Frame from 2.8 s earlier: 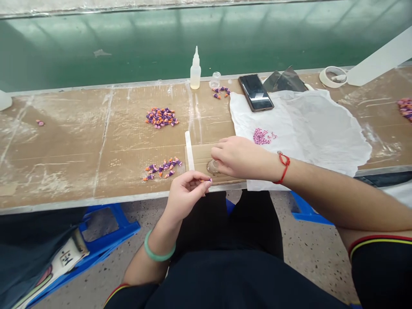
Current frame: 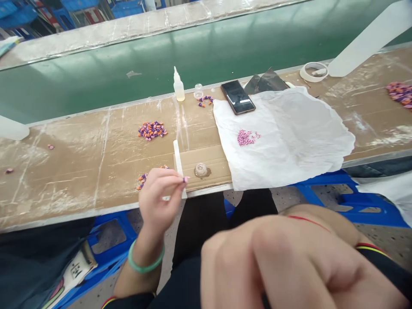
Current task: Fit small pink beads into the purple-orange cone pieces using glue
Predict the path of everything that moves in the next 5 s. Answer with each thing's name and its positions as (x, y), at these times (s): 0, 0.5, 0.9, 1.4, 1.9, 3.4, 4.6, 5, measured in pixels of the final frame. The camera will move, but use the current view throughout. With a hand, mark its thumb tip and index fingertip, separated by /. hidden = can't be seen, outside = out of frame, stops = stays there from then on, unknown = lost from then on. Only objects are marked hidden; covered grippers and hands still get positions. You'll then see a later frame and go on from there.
purple-orange cone piece: hidden hidden (166, 132) (172, 141) (181, 169) (194, 190) (228, 186) (226, 188)
left hand: (182, 180)/(184, 182) (160, 143)/(160, 143) (164, 132)/(166, 132) (172, 143)/(173, 144) (181, 172)/(180, 172) (192, 189)/(195, 191) (229, 182)/(227, 189) (228, 185)/(225, 191)

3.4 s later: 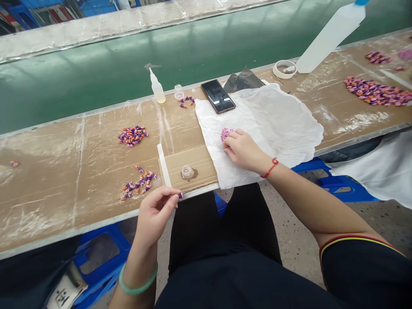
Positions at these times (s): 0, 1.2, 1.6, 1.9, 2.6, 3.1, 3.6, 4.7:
purple-orange cone piece: (180, 196) (211, 188) (209, 190) (179, 189) (173, 184) (171, 190) (184, 201) (182, 194)
left hand: (177, 195)/(180, 197) (211, 184)/(210, 191) (210, 187)/(208, 194) (180, 185)/(178, 185) (177, 187)/(174, 187) (174, 194)/(171, 191) (188, 206)/(181, 204) (185, 199)/(178, 196)
right hand: (225, 148)/(225, 152) (216, 179)/(221, 184) (216, 185)/(219, 190) (206, 177)/(210, 181) (187, 167)/(190, 172) (182, 181)/(187, 182) (193, 199)/(198, 201) (192, 190)/(198, 198)

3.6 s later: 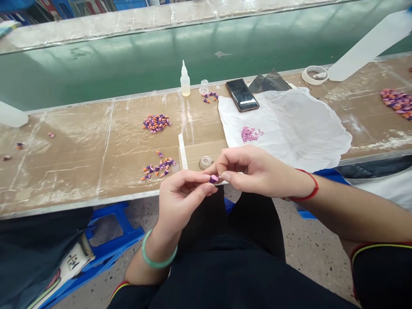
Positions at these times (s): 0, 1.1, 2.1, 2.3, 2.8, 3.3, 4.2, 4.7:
purple-orange cone piece: hidden hidden hidden hidden hidden (153, 143) (193, 170) (206, 180)
left hand: (218, 184)/(212, 181) (213, 179)/(208, 175) (156, 131)/(153, 130) (157, 132)/(154, 129) (149, 148)/(148, 142) (153, 145)/(155, 140) (200, 172)/(194, 173) (214, 182)/(208, 181)
right hand: (221, 179)/(226, 182) (220, 172)/(225, 180) (257, 137)/(252, 144) (259, 139)/(252, 145) (265, 141)/(259, 146) (263, 142)/(258, 147) (255, 141)/(254, 144) (248, 144)/(245, 146)

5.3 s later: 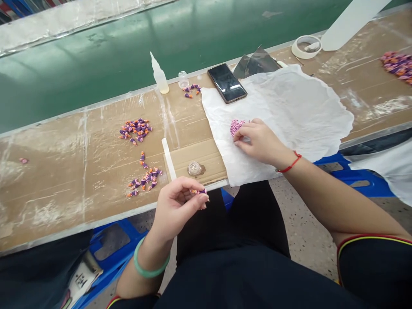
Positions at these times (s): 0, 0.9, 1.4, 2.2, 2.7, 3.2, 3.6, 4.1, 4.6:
purple-orange cone piece: (199, 191) (203, 197) (219, 182) (218, 187) (215, 182) (183, 181) (180, 183) (178, 181) (182, 192)
left hand: (209, 196)/(203, 193) (208, 197)/(205, 199) (222, 175)/(222, 182) (220, 177)/(217, 185) (215, 178)/(214, 185) (185, 175)/(183, 180) (181, 180)/(181, 184) (182, 183)/(179, 182) (188, 197)/(177, 195)
right hand: (237, 141)/(237, 144) (237, 141)/(236, 143) (232, 156)/(233, 163) (225, 175)/(229, 180) (218, 175)/(224, 181) (206, 164)/(209, 172) (193, 164)/(198, 167) (191, 166)/(197, 171) (190, 187)/(193, 191)

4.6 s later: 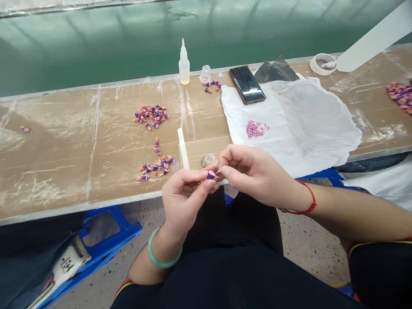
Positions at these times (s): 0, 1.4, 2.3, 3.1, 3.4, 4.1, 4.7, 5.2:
purple-orange cone piece: hidden hidden hidden hidden (156, 142) (187, 156) (218, 185) (244, 191)
left hand: (215, 181)/(207, 177) (221, 180)/(212, 179) (219, 176)/(211, 169) (151, 144)/(152, 145) (157, 145)/(156, 140) (190, 154)/(183, 155) (222, 179)/(217, 186) (252, 179)/(246, 169)
right hand: (218, 173)/(223, 176) (221, 174)/(223, 181) (238, 159)/(238, 164) (260, 147)/(252, 151) (259, 148)/(252, 152) (263, 139)/(260, 141) (250, 136)/(250, 141) (254, 171)/(257, 177)

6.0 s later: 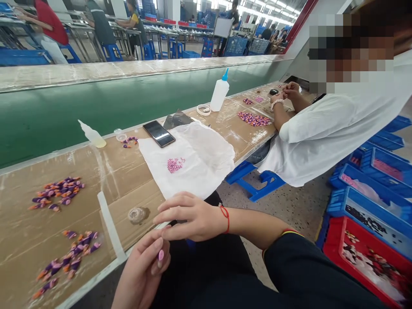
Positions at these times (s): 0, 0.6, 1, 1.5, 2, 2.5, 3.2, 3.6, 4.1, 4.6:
purple-orange cone piece: (161, 255) (162, 245) (163, 246) (165, 242) (157, 249) (157, 253) (153, 251) (127, 257) (123, 248) (110, 252)
left hand: (164, 234)/(163, 251) (164, 229)/(161, 236) (161, 232)/(161, 242) (161, 236)/(164, 241) (160, 234)/(159, 240) (159, 238)/(158, 250) (150, 245)/(153, 258) (126, 248)/(131, 251) (127, 247)/(126, 246) (115, 254)/(114, 253)
right hand: (171, 233)/(161, 240) (159, 233)/(163, 236) (165, 231)/(164, 236) (167, 232)/(169, 240) (169, 232)/(171, 238) (162, 242)/(163, 249) (156, 247)/(159, 250) (147, 231)/(152, 233) (142, 213)/(142, 210) (135, 219)/(136, 218)

